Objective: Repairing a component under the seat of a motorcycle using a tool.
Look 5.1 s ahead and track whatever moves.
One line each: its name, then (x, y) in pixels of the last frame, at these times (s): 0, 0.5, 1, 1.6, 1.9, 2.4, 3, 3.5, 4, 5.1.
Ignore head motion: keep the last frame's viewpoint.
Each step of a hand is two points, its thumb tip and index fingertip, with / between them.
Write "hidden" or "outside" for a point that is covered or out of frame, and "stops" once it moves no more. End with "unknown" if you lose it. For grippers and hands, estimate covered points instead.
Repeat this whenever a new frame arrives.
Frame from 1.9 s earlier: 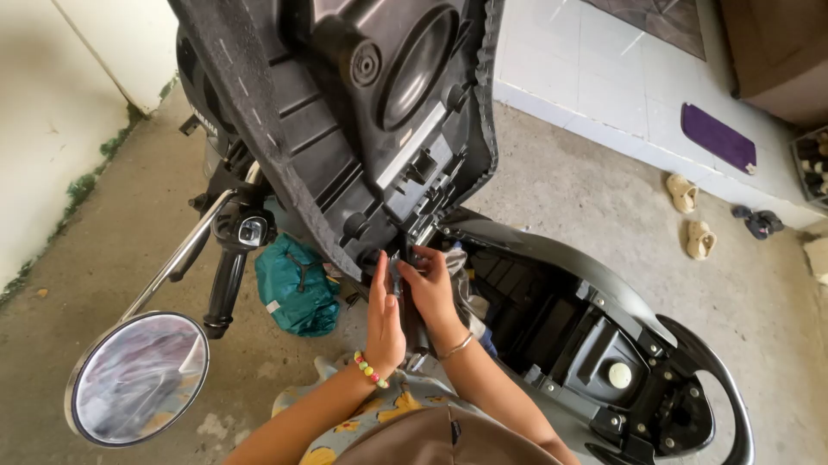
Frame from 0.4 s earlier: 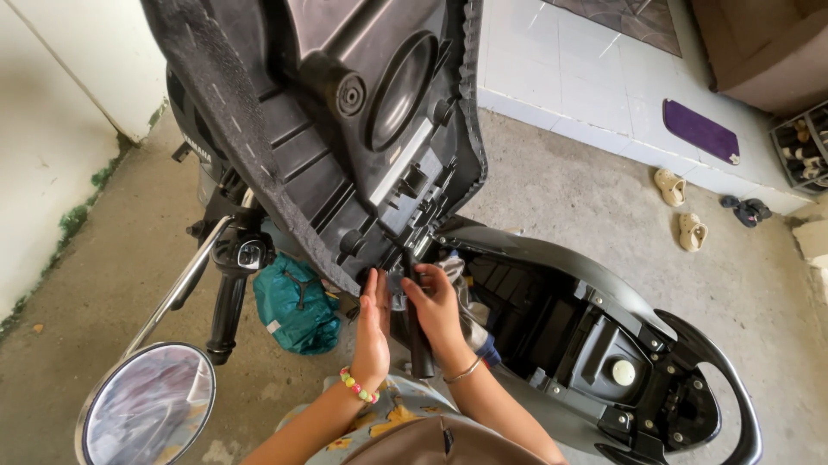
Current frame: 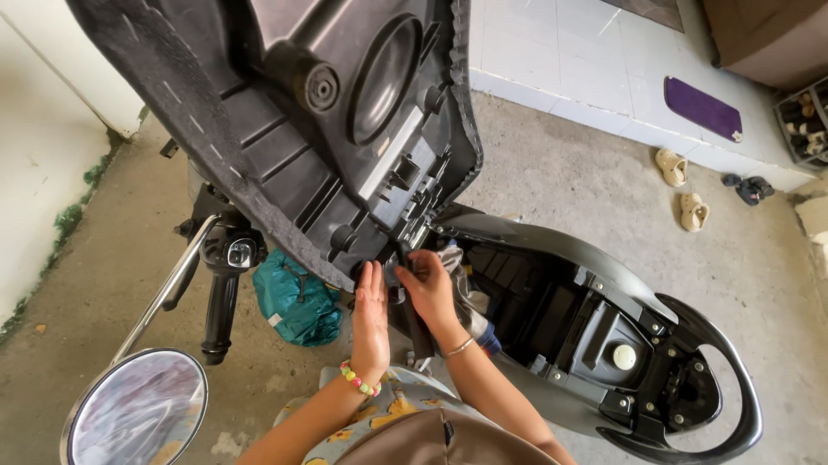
black plastic crevice nozzle tool: (413, 305) (436, 317) (414, 314) (413, 308) (426, 309) (410, 301) (412, 301) (417, 304) stops
left hand: (359, 290)/(368, 261) (358, 289)/(370, 262) (364, 285)/(373, 259) (366, 288)/(372, 261) (369, 289)/(374, 260) (368, 289)/(375, 262) (368, 289)/(375, 260) (374, 290)/(380, 258) stops
right hand: (391, 276)/(399, 263) (437, 285)/(442, 266) (409, 282)/(413, 262) (408, 278)/(413, 262) (428, 296)/(428, 279) (406, 275)/(401, 286) (414, 270)/(405, 283) (416, 275)/(408, 282) (414, 270)/(407, 280) (424, 286)/(417, 280)

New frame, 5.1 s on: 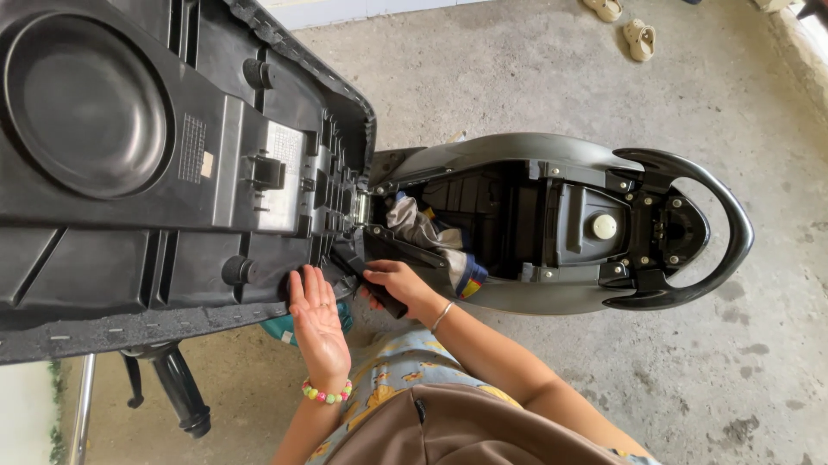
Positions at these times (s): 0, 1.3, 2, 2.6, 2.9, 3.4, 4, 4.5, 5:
black plastic crevice nozzle tool: (370, 280) (375, 265) (378, 267) (375, 273) (366, 272) (373, 280) (378, 288) (333, 310) (374, 297)
left hand: (291, 308)/(295, 269) (303, 283)/(304, 254) (297, 286)/(300, 257) (298, 289)/(301, 260) (294, 290)/(298, 261) (294, 302)/(297, 271) (292, 311)/(297, 279) (282, 316)/(301, 279) (278, 324)/(292, 289)
right hand: (367, 267)/(360, 263) (371, 258)/(366, 259) (374, 262)/(372, 260) (371, 265)/(371, 263) (369, 267)/(367, 267) (376, 270)/(377, 259) (386, 275)/(384, 265) (338, 300)/(331, 299) (397, 351)/(377, 293)

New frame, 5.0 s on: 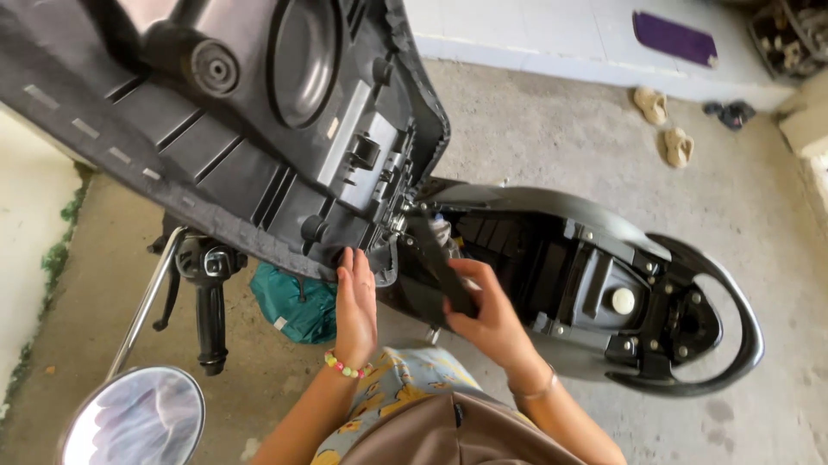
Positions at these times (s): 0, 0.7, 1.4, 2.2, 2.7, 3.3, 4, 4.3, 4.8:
black plastic crevice nozzle tool: (441, 265) (430, 258) (352, 253) (352, 242) (370, 242) (398, 249) (391, 258) (402, 260) (405, 262)
left hand: (338, 269)/(349, 248) (333, 253)/(345, 236) (325, 258)/(341, 232) (315, 268)/(322, 235) (316, 272)/(322, 234) (322, 274)/(322, 237) (335, 281)/(331, 243) (339, 281)/(331, 244) (344, 282)/(334, 245)
right hand: (446, 319)/(445, 262) (431, 273)/(449, 254) (352, 259)/(359, 249) (351, 258)/(361, 251) (366, 262)/(383, 255) (397, 252)/(423, 249) (387, 280)/(414, 277) (401, 280)/(426, 277) (404, 278)/(430, 279)

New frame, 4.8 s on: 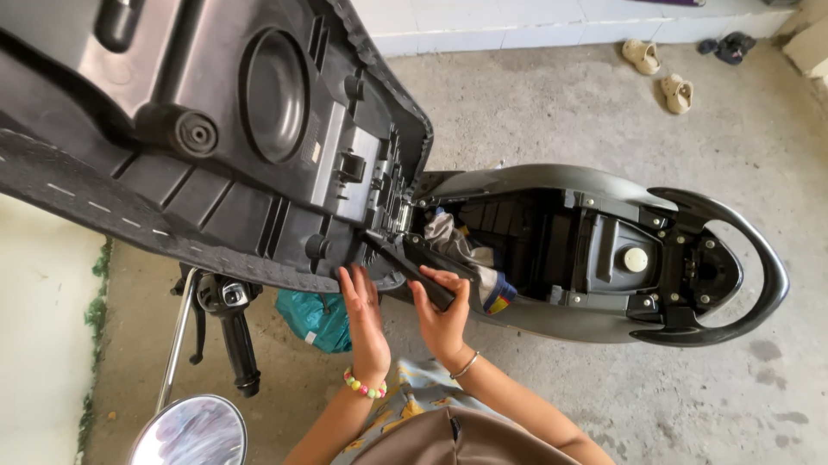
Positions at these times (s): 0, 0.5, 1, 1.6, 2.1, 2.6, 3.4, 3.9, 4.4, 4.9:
black plastic crevice nozzle tool: (411, 271) (409, 267) (408, 259) (419, 194) (393, 164) (368, 161) (381, 161) (383, 157) (371, 169) (386, 161)
left hand: (355, 303)/(340, 267) (355, 297)/(341, 266) (353, 299)/(342, 267) (354, 290)/(336, 256) (343, 288)/(327, 257) (339, 291)/(327, 257) (328, 296)/(323, 259) (327, 299)/(321, 261) (331, 298)/(321, 259) (335, 299)/(323, 261)
right hand: (414, 287)/(439, 284) (421, 282)/(430, 274) (412, 298)/(420, 275) (446, 204)/(455, 183) (419, 161)/(427, 145) (375, 184)/(378, 147) (386, 164)/(383, 150) (396, 157)/(392, 141) (381, 175)/(380, 156) (400, 155)/(393, 143)

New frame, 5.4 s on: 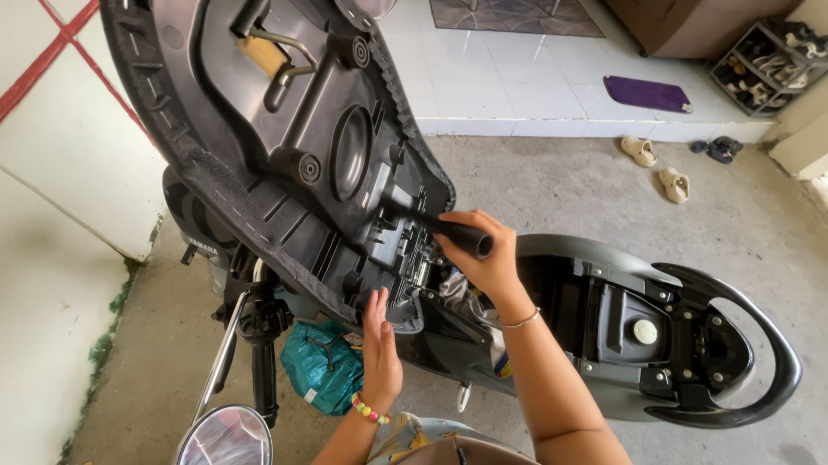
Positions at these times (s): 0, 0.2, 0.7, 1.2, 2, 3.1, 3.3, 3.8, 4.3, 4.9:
black plastic crevice nozzle tool: (442, 227) (450, 220) (473, 220) (445, 248) (435, 260) (439, 225) (433, 227) (454, 228) (460, 230) (484, 224)
left hand: (386, 322)/(374, 290) (388, 323)/(377, 290) (389, 324)/(377, 291) (389, 323)/(376, 291) (386, 322)/(374, 290) (404, 330)/(376, 296) (405, 330)/(376, 296) (404, 330)/(374, 296) (406, 328)/(375, 295) (421, 322)/(389, 294)
right hand: (442, 239)/(443, 219) (455, 229)/(457, 215) (482, 218)/(481, 209) (444, 251)/(449, 233) (437, 269)/(443, 253) (441, 232)/(445, 218) (434, 237)/(438, 222) (443, 231)/(453, 217) (456, 231)/(464, 221) (484, 232)/(489, 217)

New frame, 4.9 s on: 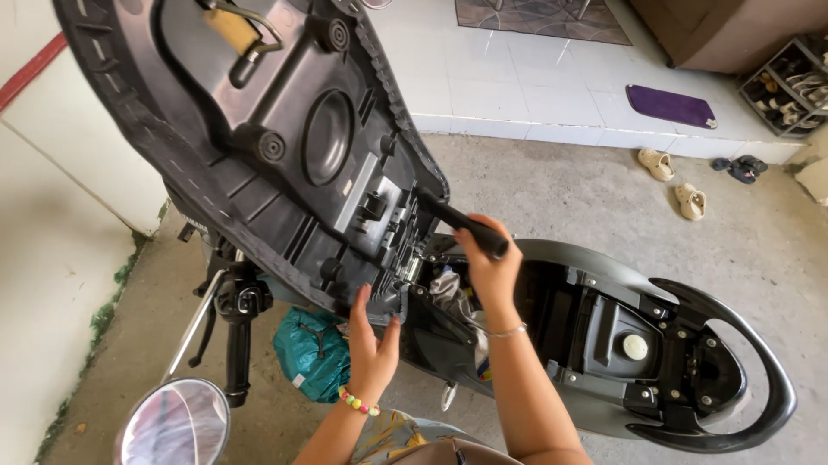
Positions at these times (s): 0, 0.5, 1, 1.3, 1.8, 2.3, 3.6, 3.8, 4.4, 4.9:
black plastic crevice nozzle tool: (464, 223) (449, 209) (437, 203) (444, 219) (453, 211) (468, 204) (494, 201) (490, 188) (475, 182) (470, 175)
left hand: (395, 318)/(365, 287) (395, 311)/(363, 286) (405, 294)/(403, 277) (413, 298)/(407, 280) (411, 289)/(403, 275) (413, 278)/(404, 267) (404, 269)/(401, 256) stops
right hand: (464, 231)/(470, 217) (452, 209)/(451, 200) (450, 206)/(452, 196) (447, 215)/(450, 206) (456, 203)/(456, 198) (470, 200)/(466, 198) (494, 199)/(491, 191) (499, 192)/(498, 182) (473, 181)/(466, 174) (468, 168)/(463, 164)

